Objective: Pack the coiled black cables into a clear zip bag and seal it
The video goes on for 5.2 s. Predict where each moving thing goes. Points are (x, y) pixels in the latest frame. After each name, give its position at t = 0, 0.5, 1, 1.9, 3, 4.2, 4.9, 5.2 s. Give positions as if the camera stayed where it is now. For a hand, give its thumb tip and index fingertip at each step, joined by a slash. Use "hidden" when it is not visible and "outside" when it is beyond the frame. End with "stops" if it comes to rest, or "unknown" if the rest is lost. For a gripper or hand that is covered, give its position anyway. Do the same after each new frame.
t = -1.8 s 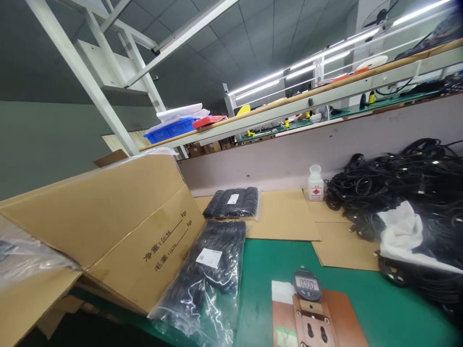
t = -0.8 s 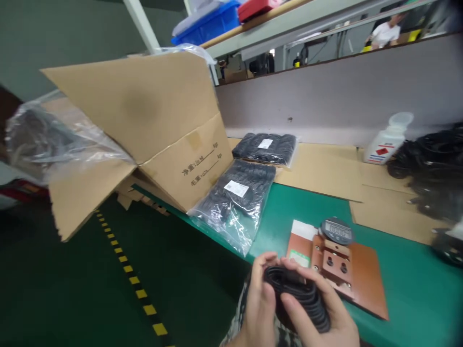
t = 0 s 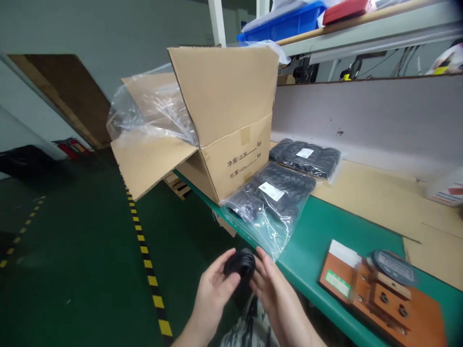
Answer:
bundle of coiled black cables: (240, 265) (242, 241) (252, 231) (267, 224) (272, 221) hidden hidden hidden
left hand: (237, 269)/(234, 249) (247, 245)/(237, 228) (261, 233)/(250, 217) (262, 232)/(264, 213) (260, 232)/(267, 212) (262, 230)/(276, 220) (267, 230)/(275, 221) (271, 238)/(285, 223)
right hand: (269, 254)/(259, 246) (266, 234)/(263, 229) (271, 232)/(266, 231) (264, 239)/(258, 242) (265, 244)/(257, 244) (276, 248)/(268, 241) (275, 249)/(267, 245) (275, 250)/(267, 246)

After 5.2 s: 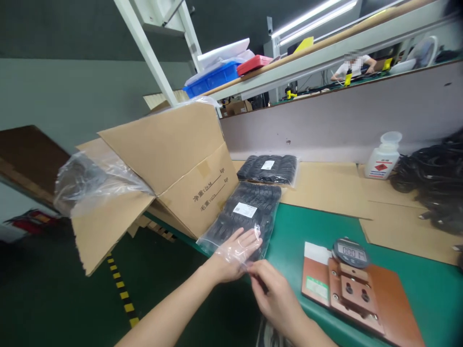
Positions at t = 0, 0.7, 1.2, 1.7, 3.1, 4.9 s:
clear zip bag of black cables: (242, 222) (244, 224) (244, 225) (247, 225) (246, 229) (246, 243)
left hand: (253, 264)/(261, 243) (227, 260)/(223, 237) (228, 263)/(216, 241) (230, 238)/(228, 212) (205, 241)/(202, 235) (203, 258)/(216, 269)
right hand: (255, 277)/(245, 276) (256, 278)/(246, 278) (257, 278)/(246, 279) (260, 279)/(249, 281) (265, 285)/(255, 285) unknown

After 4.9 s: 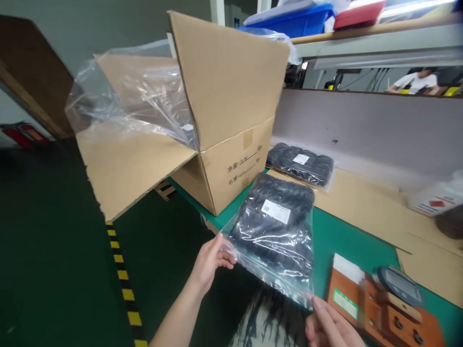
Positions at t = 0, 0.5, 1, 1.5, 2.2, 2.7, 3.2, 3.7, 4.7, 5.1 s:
clear zip bag of black cables: (273, 232) (266, 230) (270, 227) (282, 231) (283, 235) (272, 230) (275, 232) (281, 232) (278, 230) (277, 230)
left hand: (224, 232)/(231, 246) (220, 233)/(220, 251) (229, 234)/(230, 253) (264, 257)/(262, 266) (266, 262)/(256, 269) (260, 259)/(258, 267) (260, 260)/(256, 267) (261, 259)/(253, 267) (257, 257)/(246, 270) (258, 259)/(249, 268)

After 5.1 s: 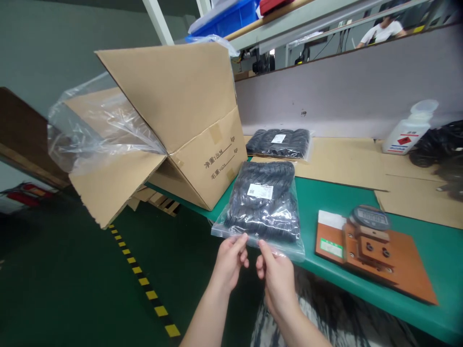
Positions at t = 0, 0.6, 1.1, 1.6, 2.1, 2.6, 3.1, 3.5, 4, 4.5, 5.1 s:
left hand: (248, 234)/(244, 245) (248, 235)/(245, 244) (248, 235)/(244, 245) (247, 234)/(243, 246) (248, 234)/(244, 246) (247, 235)/(243, 247) (247, 234)/(243, 246) (247, 234)/(244, 246) (252, 237)/(254, 245) (263, 247)/(263, 257) (255, 244)/(254, 263)
right hand: (258, 239)/(258, 259) (257, 241)/(257, 259) (256, 240)/(257, 258) (255, 238)/(256, 254) (254, 238)/(256, 255) (254, 238)/(256, 255) (254, 238)/(256, 255) (254, 238)/(256, 255) (267, 243)/(267, 264) (288, 253)/(289, 278) (266, 245)/(267, 268)

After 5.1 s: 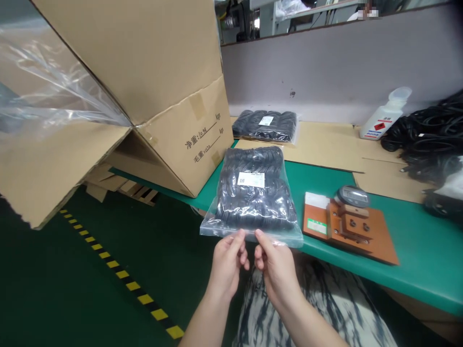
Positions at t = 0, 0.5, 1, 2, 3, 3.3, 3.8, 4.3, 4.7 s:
left hand: (245, 229)/(244, 248) (247, 227)/(243, 246) (247, 228)/(245, 243) (254, 229)/(249, 242) (253, 228)/(246, 240) (246, 229)/(241, 240) (237, 227)/(233, 239) (224, 227)/(222, 238) (213, 223)/(214, 236)
right hand: (257, 229)/(258, 252) (254, 229)/(257, 251) (255, 229)/(259, 250) (261, 230)/(263, 251) (303, 232)/(294, 256) (265, 236)/(258, 245) (245, 230)/(247, 248) (241, 229)/(241, 245) (242, 228)/(240, 244)

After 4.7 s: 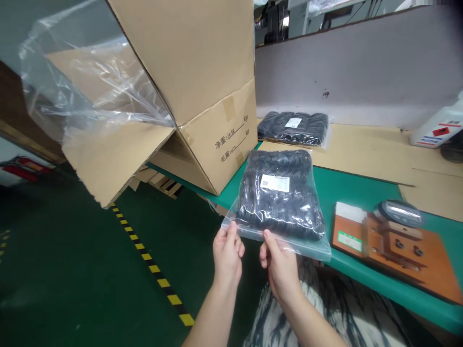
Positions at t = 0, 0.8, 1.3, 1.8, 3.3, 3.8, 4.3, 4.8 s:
left hand: (236, 221)/(236, 233) (227, 218)/(232, 237) (224, 213)/(226, 232) (239, 218)/(240, 232) (288, 235)/(281, 253) (241, 225)/(234, 236) (227, 217)/(233, 235) (227, 217)/(231, 233)
right hand: (265, 230)/(261, 245) (252, 225)/(246, 241) (287, 231)/(267, 244) (318, 238)/(305, 265) (300, 242)/(293, 261) (296, 240)/(292, 262) (277, 232)/(270, 258) (311, 236)/(293, 261)

